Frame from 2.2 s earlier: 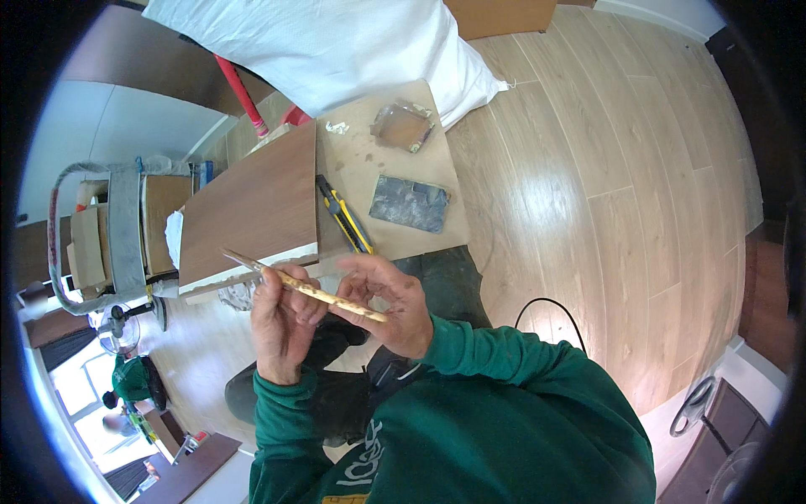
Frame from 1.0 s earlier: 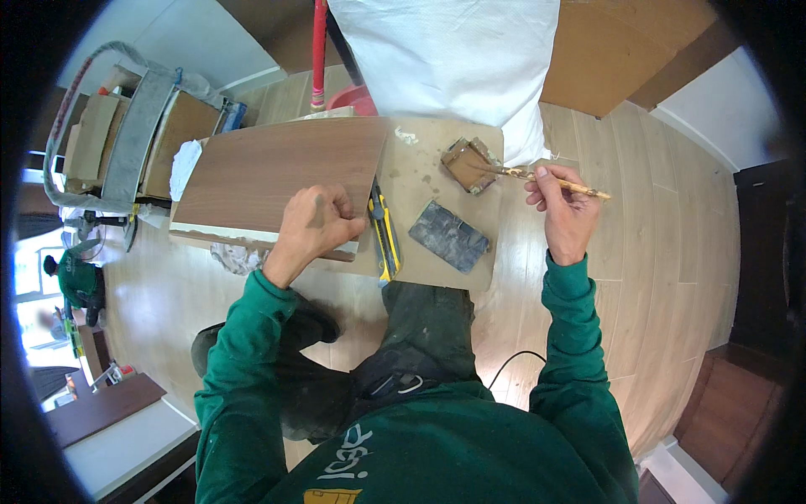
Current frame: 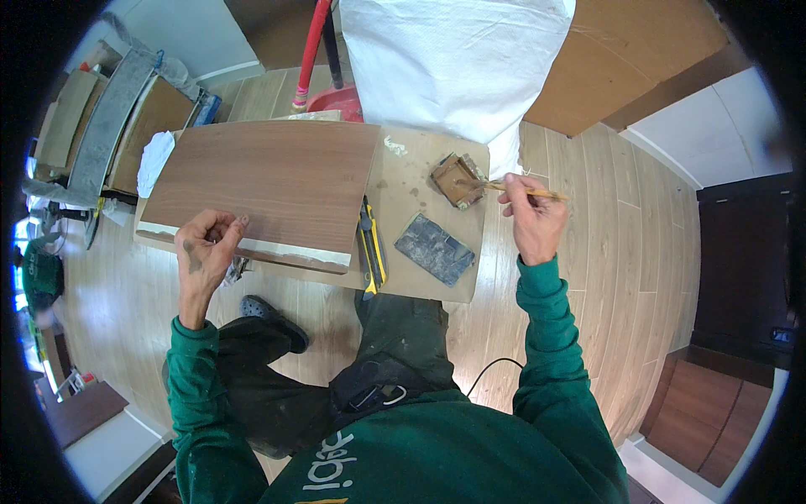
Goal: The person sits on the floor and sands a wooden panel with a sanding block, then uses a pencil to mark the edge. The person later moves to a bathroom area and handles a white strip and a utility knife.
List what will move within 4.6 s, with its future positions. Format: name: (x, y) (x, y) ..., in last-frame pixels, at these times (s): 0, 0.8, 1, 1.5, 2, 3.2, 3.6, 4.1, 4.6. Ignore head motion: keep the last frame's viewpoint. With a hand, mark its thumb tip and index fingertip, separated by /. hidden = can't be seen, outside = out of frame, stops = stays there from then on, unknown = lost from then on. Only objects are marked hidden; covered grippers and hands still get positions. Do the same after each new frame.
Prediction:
thin wooden paintbrush: (519, 189) (507, 231) (445, 244) (434, 238) (431, 238) (432, 233) (436, 228) (432, 244) (431, 244)
left hand: (239, 219)/(233, 224) (259, 246)/(248, 218) (269, 259)/(258, 225) stops
right hand: (513, 177)/(509, 182) (530, 225)/(517, 225) (474, 232)/(458, 235) (463, 226)/(448, 232) (461, 225)/(446, 231) (463, 221)/(447, 226) (466, 218)/(450, 224) (462, 230)/(448, 237) (462, 229)/(447, 236)

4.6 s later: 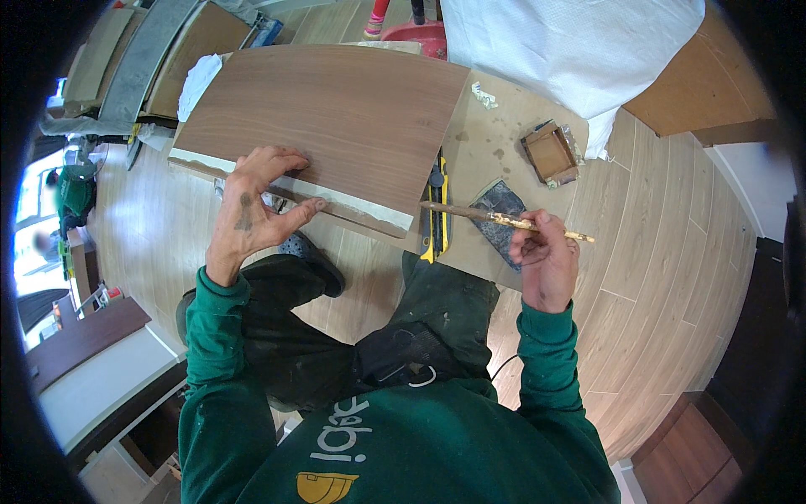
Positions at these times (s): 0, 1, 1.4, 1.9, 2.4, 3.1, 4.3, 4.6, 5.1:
thin wooden paintbrush: (508, 220) (504, 230) (505, 221) (544, 221) (523, 253) (409, 279) (542, 162) (535, 160) (531, 159)
left hand: (313, 205)/(302, 164) (312, 209)/(301, 167) (313, 206)/(302, 163) (338, 223)/(337, 162) (395, 275)/(405, 200) (276, 250)/(267, 205) (208, 180)/(202, 176) stops
right hand: (546, 213)/(527, 216) (541, 220)/(523, 224) (544, 215)/(525, 218) (582, 221)/(560, 219) (558, 246)/(540, 241) (422, 255)/(407, 215) (573, 163)/(558, 162) (566, 161)/(550, 161) (561, 160)/(547, 160)

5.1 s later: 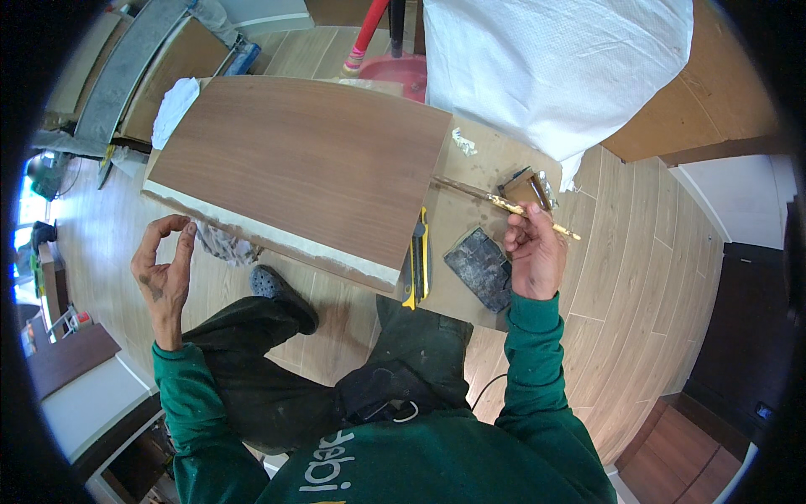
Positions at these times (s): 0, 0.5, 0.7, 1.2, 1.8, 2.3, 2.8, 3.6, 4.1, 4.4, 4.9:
thin wooden paintbrush: (508, 205) (508, 203) (509, 203) (511, 202) (512, 199) (512, 199) (512, 199) (507, 206) (505, 211) (509, 214) (507, 222)
right hand: (537, 206)/(522, 205) (538, 205)/(524, 204) (538, 205)/(524, 204) (538, 203)/(524, 202) (539, 201)/(525, 200) (538, 201)/(525, 199) (539, 200)/(525, 198) (535, 207)/(521, 206) (534, 212)/(520, 211) (538, 216)/(523, 213) (536, 223)/(520, 221)

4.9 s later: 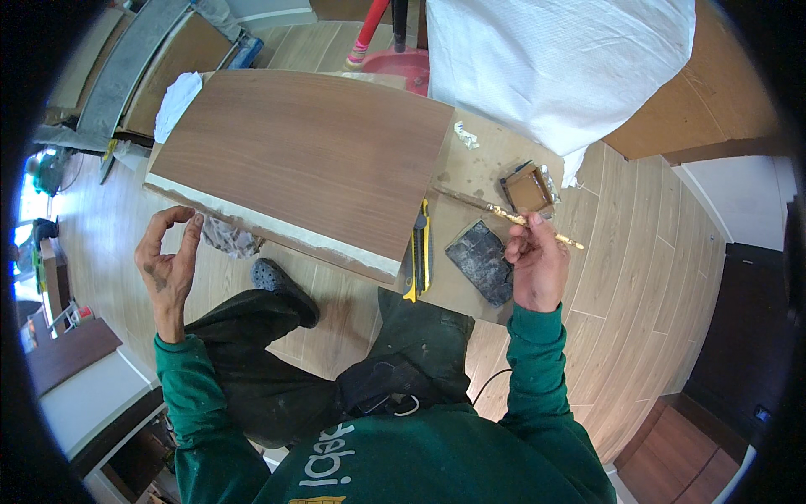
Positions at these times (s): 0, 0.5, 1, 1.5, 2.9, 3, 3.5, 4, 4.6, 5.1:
thin wooden paintbrush: (509, 215) (503, 227) (496, 246) (493, 258) (521, 174) (522, 172) (522, 172) (520, 182) (528, 170) (522, 157)
right hand: (539, 217)/(523, 215) (535, 227)/(519, 226) (529, 241)/(515, 240) (527, 252)/(511, 253) (534, 173)/(526, 167) (536, 172)/(528, 167) (537, 174)/(528, 169) (537, 185)/(527, 179) (543, 172)/(535, 168) (532, 154)/(525, 152)

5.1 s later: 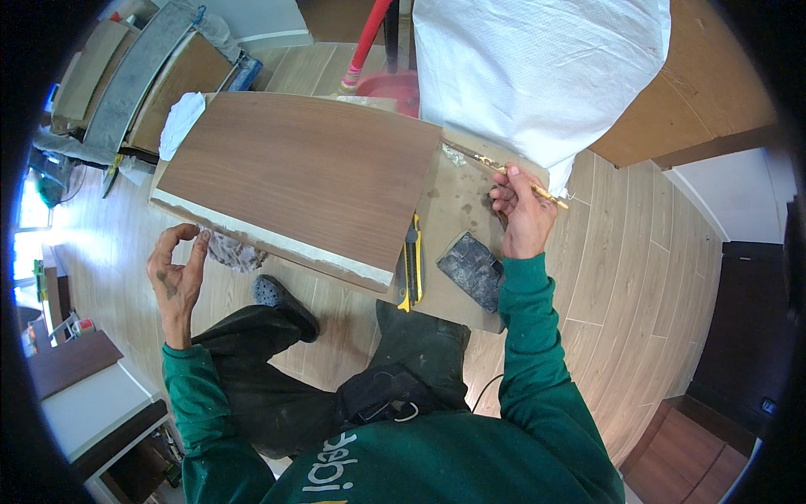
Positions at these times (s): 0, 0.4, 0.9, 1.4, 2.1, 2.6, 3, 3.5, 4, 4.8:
thin wooden paintbrush: (506, 171) (507, 174) (506, 180) (504, 178) (508, 188) (511, 218) (496, 218) (525, 230) (414, 296) (570, 296)
brown-stained rag: (237, 253) (237, 253) (237, 253) (234, 251) (240, 251) (234, 252) (234, 254) (205, 276) (293, 300) (381, 120)
right hand: (515, 168)/(510, 166) (516, 171)/(510, 168) (517, 177)/(510, 175) (515, 174)/(508, 172) (517, 188)/(509, 183) (515, 214)/(507, 206) (502, 214)/(493, 206) (544, 233)/(533, 224) (431, 321)/(414, 288) (578, 341)/(575, 313)

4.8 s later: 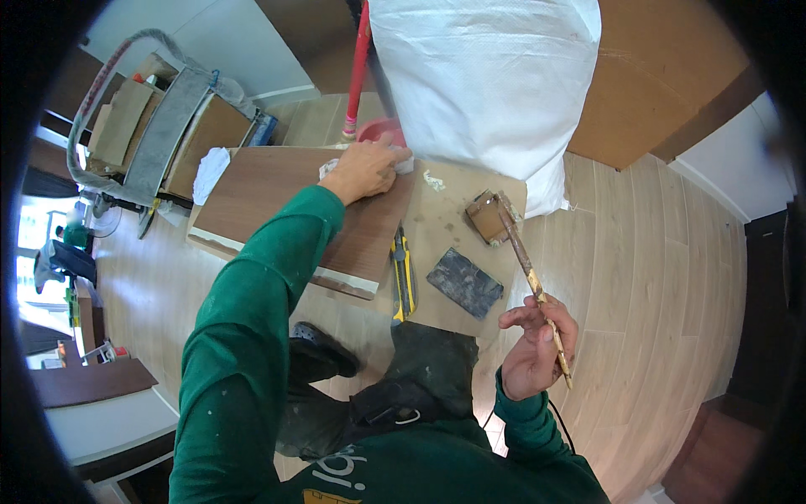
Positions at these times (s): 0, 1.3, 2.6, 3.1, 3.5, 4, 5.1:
thin wooden paintbrush: (535, 287) (515, 290) (508, 304) (541, 211) (536, 191) hidden hidden
yellow and black utility knife: (402, 273) (402, 273) (402, 283) (395, 350) (155, 229) (204, 169) (112, 327)
small square container of brown paint: (491, 218) (491, 218) (491, 218) (491, 218) (503, 212) (536, 214) hidden
brown-stained rag: (371, 161) (257, 320) (270, 271) stops
white cloth: (210, 173) (210, 173) (210, 173) (210, 173) (210, 173) (222, 169) (137, 329)
left hand: (386, 169)/(407, 152) (246, 300)/(256, 288) (419, 302)/(401, 296) (397, 373)/(395, 364) (179, 241)/(181, 233) (225, 184)/(211, 186) (133, 339)/(136, 338)
right hand: (549, 330)/(545, 304) (530, 323)/(526, 291) (562, 387)/(523, 303) (529, 223)/(539, 214) (525, 206)/(530, 203) (562, 218)/(561, 209) outside

